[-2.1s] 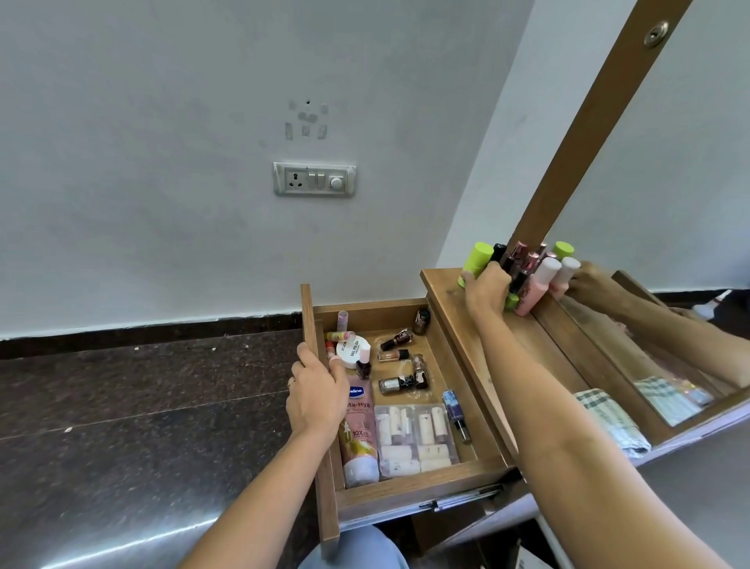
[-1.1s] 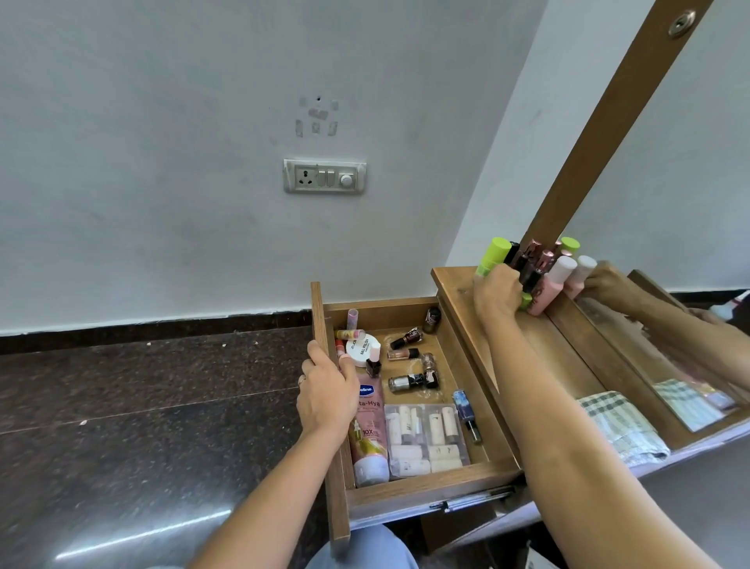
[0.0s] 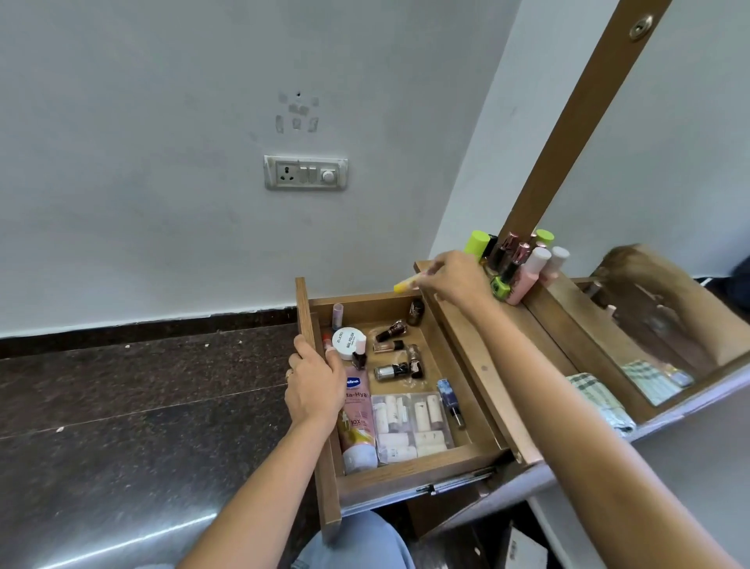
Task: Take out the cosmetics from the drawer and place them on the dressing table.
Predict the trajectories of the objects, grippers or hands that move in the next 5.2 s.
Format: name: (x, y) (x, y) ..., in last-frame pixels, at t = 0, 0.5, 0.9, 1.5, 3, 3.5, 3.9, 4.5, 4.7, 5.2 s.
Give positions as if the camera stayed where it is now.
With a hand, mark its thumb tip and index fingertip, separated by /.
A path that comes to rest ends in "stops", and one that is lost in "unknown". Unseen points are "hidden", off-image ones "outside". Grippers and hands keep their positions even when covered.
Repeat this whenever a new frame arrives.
yellow and pink lip balm: (409, 283) (486, 280) (482, 275) (484, 269) stops
purple and blue lip balm: (337, 314) (337, 314) (337, 314) (337, 314) (491, 279) stops
dark nail polish with white cap: (360, 354) (360, 354) (360, 354) (360, 354) (360, 354) (360, 354) (361, 351) (450, 285) (491, 292) (503, 293)
right hand: (413, 283)/(426, 282) (497, 265)/(498, 265) (498, 259)/(499, 257) (366, 305)/(366, 289) (499, 259)/(498, 258) (486, 256)/(485, 255) (362, 346)/(356, 334) (456, 284)/(453, 277) (500, 289)/(489, 285) (521, 286)/(505, 281)

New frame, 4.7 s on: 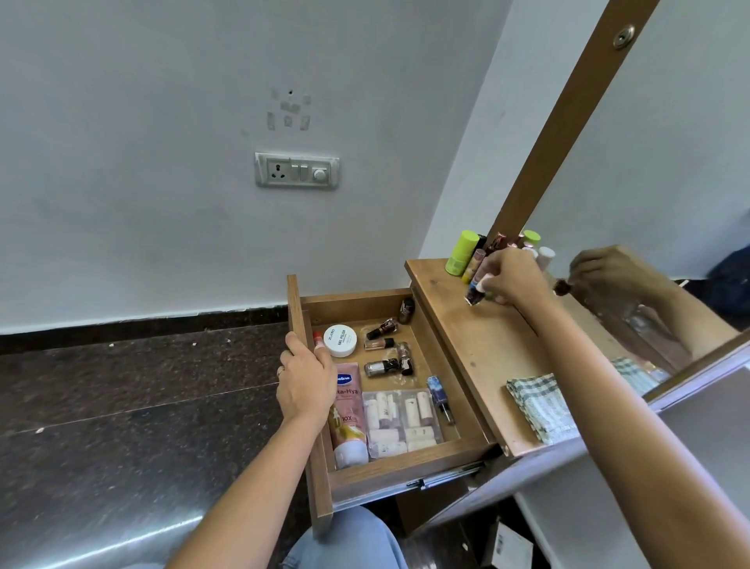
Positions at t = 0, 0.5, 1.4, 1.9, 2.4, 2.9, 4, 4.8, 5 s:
silver nail polish with black cap: (381, 367) (381, 367) (374, 363) (492, 307) (515, 302) hidden hidden hidden hidden
pink glitter nail polish: (404, 359) (404, 359) (404, 359) (404, 359) (404, 359) (404, 359) (431, 252) (443, 259) (443, 259)
right hand: (488, 287)/(478, 284) (508, 285)/(493, 280) (384, 365)/(381, 358) (489, 314)/(500, 305) (515, 301)/(530, 294) (485, 299)/(484, 295) (434, 259)/(437, 244) (457, 238)/(452, 241) (424, 245)/(414, 240)

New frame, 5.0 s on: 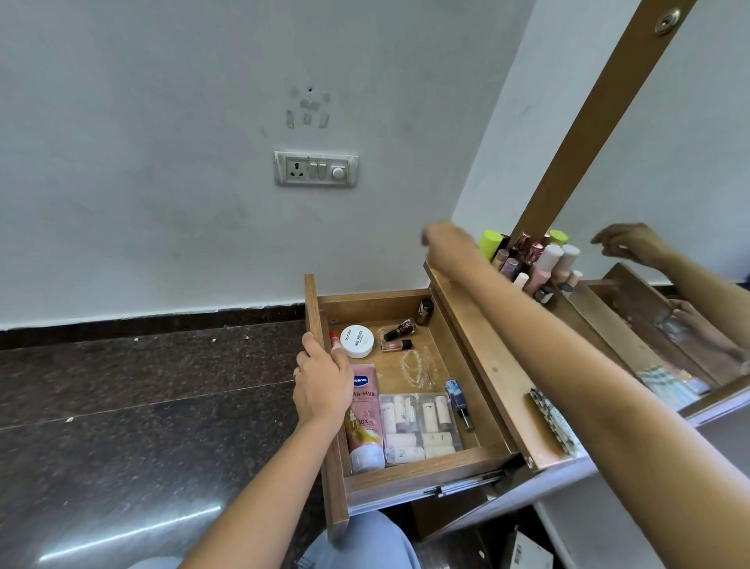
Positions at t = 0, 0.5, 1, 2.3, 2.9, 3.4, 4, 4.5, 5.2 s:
dark olive nail polish: (424, 311) (437, 291) (451, 267) (476, 266) stops
maroon nail polish with black cap: (400, 330) (400, 330) (400, 330) (388, 336) (396, 292) (475, 288) (483, 280) stops
right hand: (444, 245)/(434, 240) (419, 321)/(420, 310) (447, 272)/(468, 259) (403, 336)/(394, 322) (410, 298)/(408, 291) (479, 298)/(484, 293) (487, 288)/(497, 286) (485, 286)/(489, 290) (394, 326)/(392, 316)

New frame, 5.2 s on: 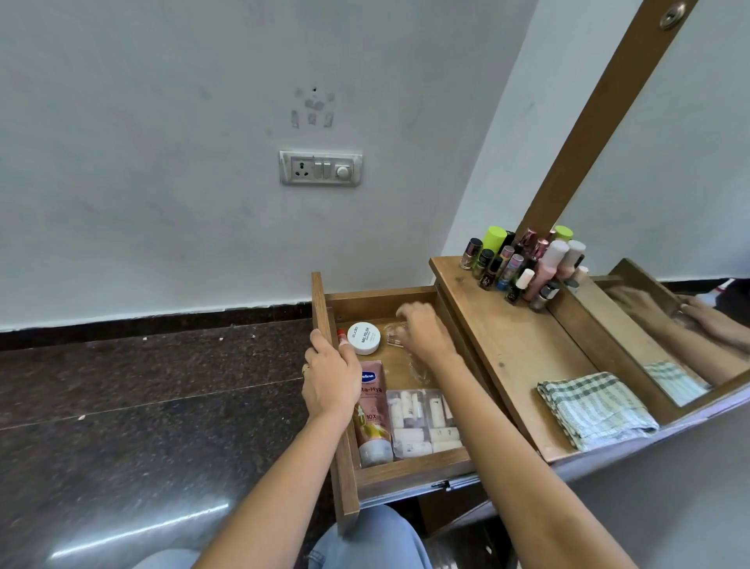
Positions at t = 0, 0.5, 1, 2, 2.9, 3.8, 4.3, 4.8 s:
peach nail polish with black cap: (396, 340) (410, 314) (496, 289) (499, 282) stops
red and pink lip balm: (342, 336) (342, 336) (342, 336) (342, 336) (344, 334) (402, 258) (459, 256) (458, 255)
right hand: (400, 323)/(398, 312) (409, 315)/(415, 316) (495, 294)/(500, 278) (412, 298)/(402, 290) (341, 344)/(341, 330) (418, 246)/(408, 252) (470, 237)/(463, 236) (465, 237)/(461, 231)

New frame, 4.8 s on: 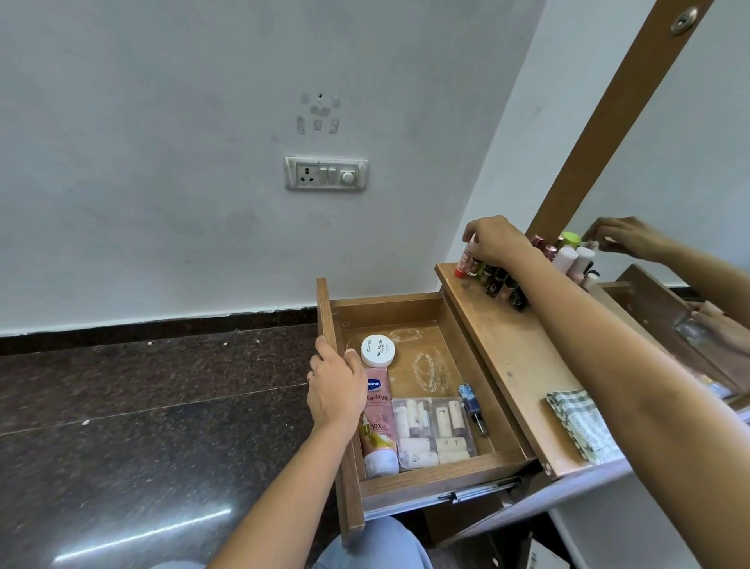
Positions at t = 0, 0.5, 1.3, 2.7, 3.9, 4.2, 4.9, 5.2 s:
blue nail polish with black cap: (472, 406) (472, 406) hidden (467, 262) (478, 266) stops
round white cream jar: (377, 350) (377, 350) (377, 350) (377, 350) (377, 350) (377, 350) (414, 299) (461, 295)
right hand: (472, 244)/(468, 237) (473, 234)/(467, 225) (460, 398)/(448, 365) (476, 267)/(487, 272) (498, 241)/(500, 231) (414, 341)/(381, 316) (407, 309)/(422, 277) (461, 302)/(476, 289)

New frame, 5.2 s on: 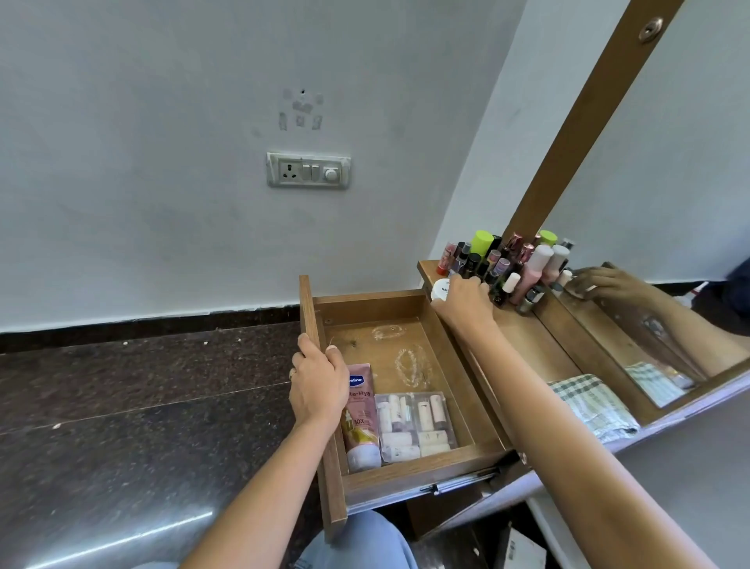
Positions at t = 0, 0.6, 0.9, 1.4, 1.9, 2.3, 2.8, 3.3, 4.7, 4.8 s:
round white cream jar: (442, 291) (457, 294) stops
pink Vaseline lotion tube: (361, 417) (361, 417) (359, 412) (439, 278) (517, 271) (514, 266) stops
clear plastic box of false nails: (414, 426) (414, 426) (414, 426) (414, 426) (414, 426) (414, 426) (414, 426) (405, 420) (518, 341) (520, 341)
right hand: (443, 299)/(457, 286) (352, 374)/(378, 382) (344, 383)/(357, 390) (447, 260)/(457, 276) (526, 249)/(534, 255) (514, 250)/(533, 249) (431, 349)/(452, 324) (373, 449)/(431, 387) (501, 368)/(545, 334) (503, 369)/(542, 340)

